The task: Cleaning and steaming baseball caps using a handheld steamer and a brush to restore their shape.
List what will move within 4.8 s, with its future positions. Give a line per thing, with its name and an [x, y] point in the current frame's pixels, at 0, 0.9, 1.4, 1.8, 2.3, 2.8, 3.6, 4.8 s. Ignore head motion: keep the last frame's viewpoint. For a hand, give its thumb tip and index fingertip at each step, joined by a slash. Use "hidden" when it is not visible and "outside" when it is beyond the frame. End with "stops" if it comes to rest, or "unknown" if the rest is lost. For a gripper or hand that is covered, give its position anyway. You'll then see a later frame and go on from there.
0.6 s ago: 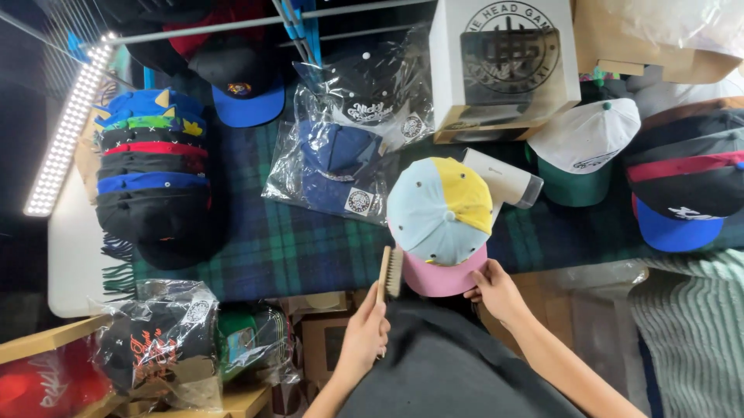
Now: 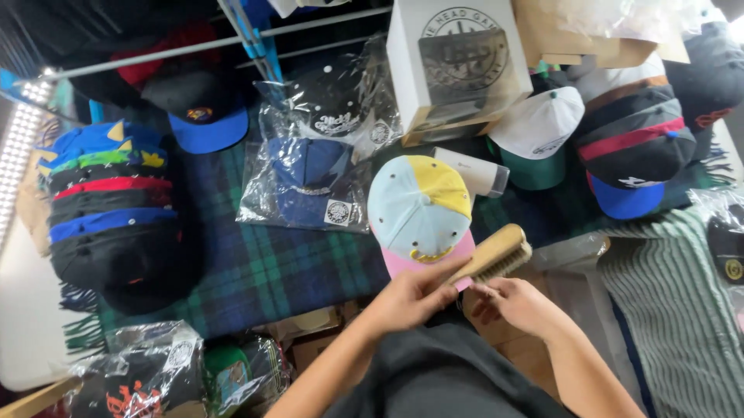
wooden cleaning brush: [488, 259] [505, 196] [509, 212] [484, 270] [485, 271] [515, 204] [509, 230] [506, 225]
left hand: [453, 287]/[464, 256] [411, 276]/[397, 267] [410, 274]/[397, 263] [404, 274]/[397, 270] [408, 271]/[398, 261] [407, 273]/[402, 269] [379, 258]/[374, 250] [384, 252]/[399, 251]
right hand: [473, 288]/[470, 304] [511, 225]/[511, 190] [515, 238]/[514, 206] [493, 291]/[488, 260] [497, 291]/[494, 260] [514, 219]/[520, 208] [498, 225]/[494, 222] [465, 235]/[451, 235]

